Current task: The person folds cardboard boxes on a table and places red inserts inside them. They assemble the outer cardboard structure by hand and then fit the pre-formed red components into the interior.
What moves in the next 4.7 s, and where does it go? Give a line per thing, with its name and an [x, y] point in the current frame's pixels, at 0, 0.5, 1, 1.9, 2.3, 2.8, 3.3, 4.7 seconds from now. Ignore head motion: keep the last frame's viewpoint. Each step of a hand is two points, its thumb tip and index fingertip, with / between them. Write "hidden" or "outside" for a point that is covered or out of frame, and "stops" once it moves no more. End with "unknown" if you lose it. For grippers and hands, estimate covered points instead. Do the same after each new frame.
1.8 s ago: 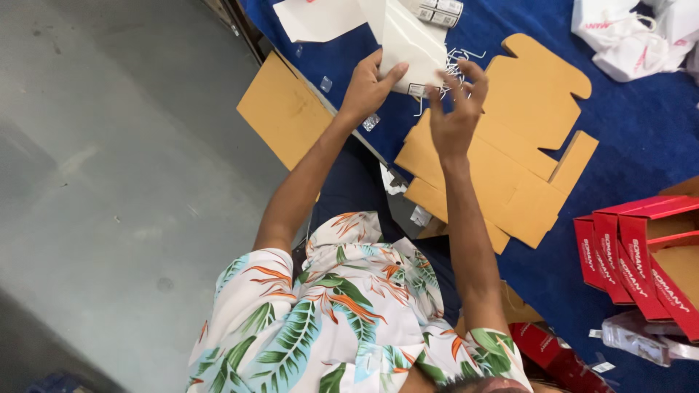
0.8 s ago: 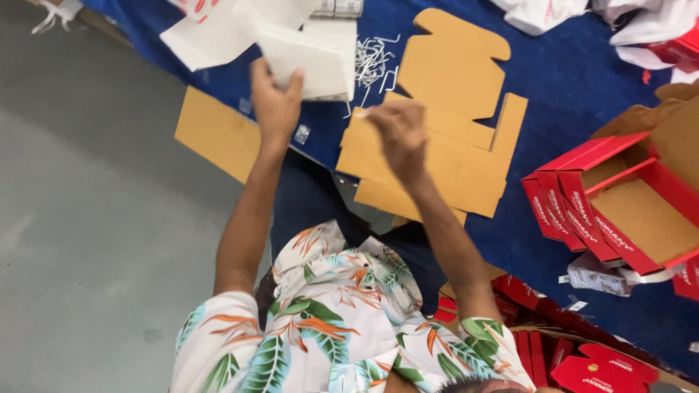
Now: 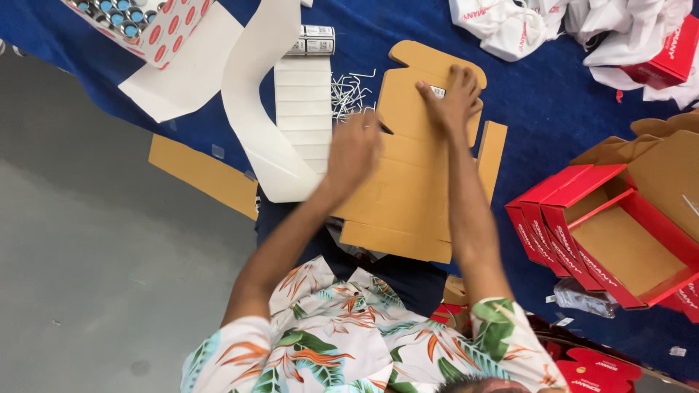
small white barcode sticker: [436, 92] [423, 105] stops
silver hex key: hidden [339, 85] [421, 113] [416, 138] [413, 135] [421, 139] hidden [408, 133]
left hand: [374, 137]/[374, 123] [344, 97]/[347, 94] [421, 113]/[420, 110] [424, 153]/[427, 145] [422, 155]/[424, 147] [427, 156]/[427, 147] [459, 134]/[462, 118] [480, 89]/[483, 82]
right hand: [422, 87]/[454, 69] [454, 98]/[459, 82] [495, 228]/[493, 222] [564, 350]/[562, 347] [609, 336]/[611, 335] [616, 310]/[599, 306] [552, 291]/[537, 283] [476, 81]/[476, 83]

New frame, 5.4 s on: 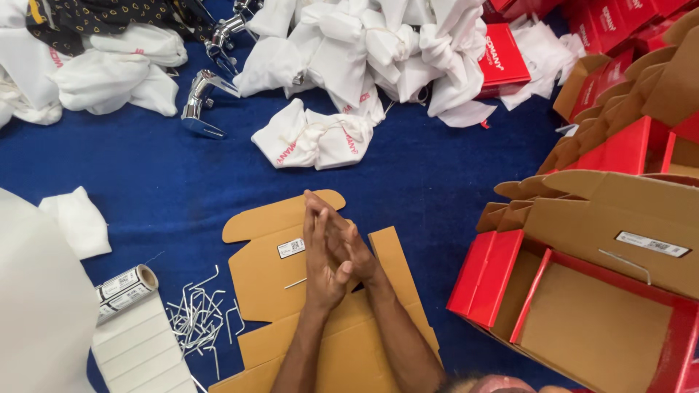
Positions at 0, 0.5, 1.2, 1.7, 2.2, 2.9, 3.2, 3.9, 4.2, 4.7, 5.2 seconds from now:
brown and red folding cardboard box: [328, 322] [328, 322] [328, 322] [339, 322] [335, 335] [333, 374] [303, 371] stops
left hand: [352, 263]/[325, 210] [358, 252]/[349, 223] [357, 239]/[318, 215] [300, 361]/[260, 348] [293, 356]/[270, 345] outside outside [310, 381]/[300, 381] stops
right hand: [356, 229]/[311, 201] [332, 242]/[296, 248] [355, 200]/[356, 179] [397, 290]/[420, 269] [369, 314]/[382, 293] [371, 374]/[372, 365] outside [590, 353]/[573, 352] [587, 340]/[581, 339] [595, 380]/[589, 375] [571, 382]/[560, 385]

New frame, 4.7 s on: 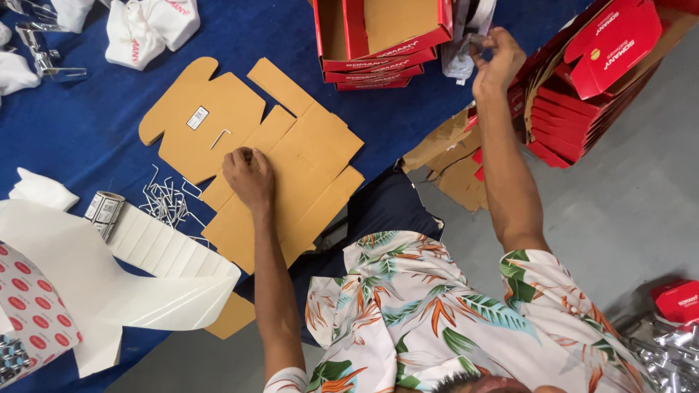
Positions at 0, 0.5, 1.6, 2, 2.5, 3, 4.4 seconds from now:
brown and red folding cardboard box: [264, 162] [264, 162] [264, 162] [264, 162] [264, 162] [264, 162] [224, 143]
piece of clear tape: hidden [481, 50] [303, 141] [204, 112] [213, 109] [208, 106] hidden
left hand: [255, 151]/[251, 155] [256, 149]/[253, 153] [296, 138]/[291, 133] [197, 114]/[195, 115] [202, 95]/[131, 84] [190, 87]/[135, 77] [207, 181]/[197, 160]
right hand: [498, 34]/[492, 34] [484, 52]/[478, 63] [310, 138]/[304, 136] [214, 110]/[222, 90] [214, 113]/[225, 79] [240, 132]/[209, 85] [291, 160]/[273, 163]

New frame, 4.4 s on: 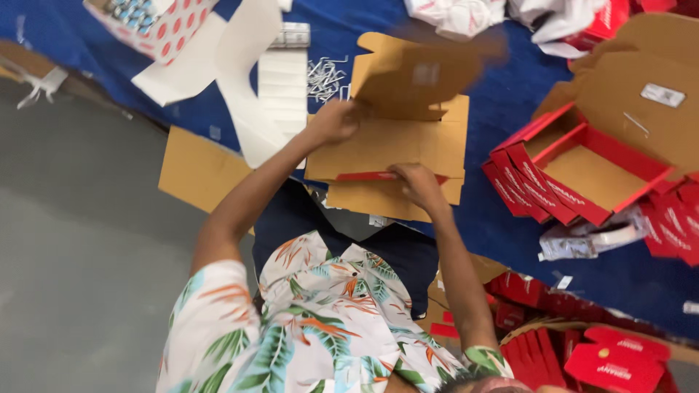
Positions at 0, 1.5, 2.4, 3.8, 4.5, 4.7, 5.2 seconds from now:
brown and red folding cardboard box: [395, 126] [397, 139] [404, 119] [384, 114] stops
left hand: [356, 125]/[372, 111] [374, 170]/[373, 109] [373, 157]/[368, 98] [357, 112]/[356, 106] [353, 97]/[353, 103] [351, 104]/[352, 101] [341, 97]/[336, 86]
right hand: [404, 180]/[393, 168] [448, 137]/[464, 133] [471, 89]/[468, 85] [418, 127]/[427, 115] [352, 138]/[356, 140] [358, 133]/[363, 109] [350, 130]/[354, 107]

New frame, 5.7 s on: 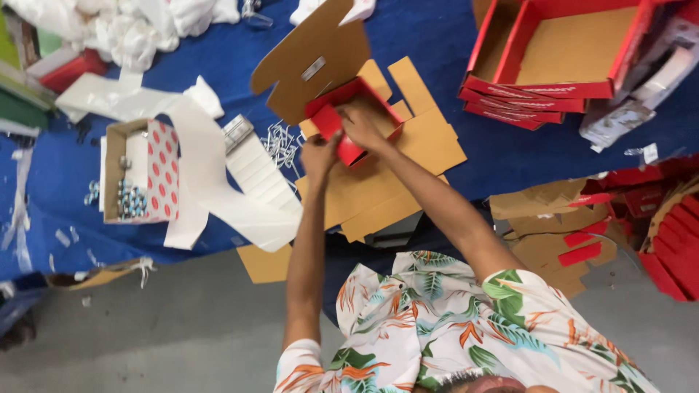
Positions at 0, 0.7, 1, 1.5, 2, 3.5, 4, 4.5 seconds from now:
white label backing strip: [224, 200] [224, 200] [224, 200] [224, 200] [224, 200] [224, 200] [267, 176] [243, 177]
brown and red folding cardboard box: [349, 120] [376, 115] [438, 59] [555, 41] [558, 40] [569, 39] stops
left hand: [337, 133]/[326, 139] [358, 122]/[338, 100] [402, 75]/[384, 40] [502, 29]/[502, 31] [505, 29]/[500, 23] [279, 232]/[262, 235] [264, 194]/[267, 189] [264, 167]/[284, 169]
right hand: [340, 124]/[332, 109] [408, 111]/[414, 91] [455, 50]/[473, 11] [600, 83]/[641, 30] [601, 76]/[629, 42] [398, 203]/[398, 198] [305, 175]/[302, 149] [282, 186]/[269, 175]

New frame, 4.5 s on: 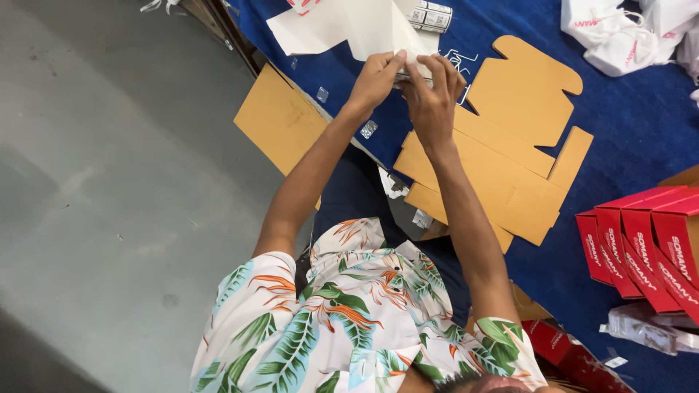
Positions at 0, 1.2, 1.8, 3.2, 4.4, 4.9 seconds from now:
white label backing strip: [388, 38] [372, 61] stops
brown and red folding cardboard box: [500, 147] [499, 148] [497, 145] [481, 140] stops
small white barcode sticker: [406, 79] [527, 85] [532, 80] [519, 78] stops
silver hex key: hidden hidden [453, 60] [504, 97] [503, 100] [510, 97]
left hand: [404, 51]/[412, 73] [451, 192]/[454, 184] [458, 76]/[455, 72] [495, 94]/[497, 92] [498, 99]/[493, 98] [503, 95]/[498, 95]
right hand: [402, 85]/[409, 64] [523, 84]/[560, 67] [538, 82]/[558, 72] [538, 209]/[548, 204] [671, 334]/[662, 331] [626, 316]/[611, 309]

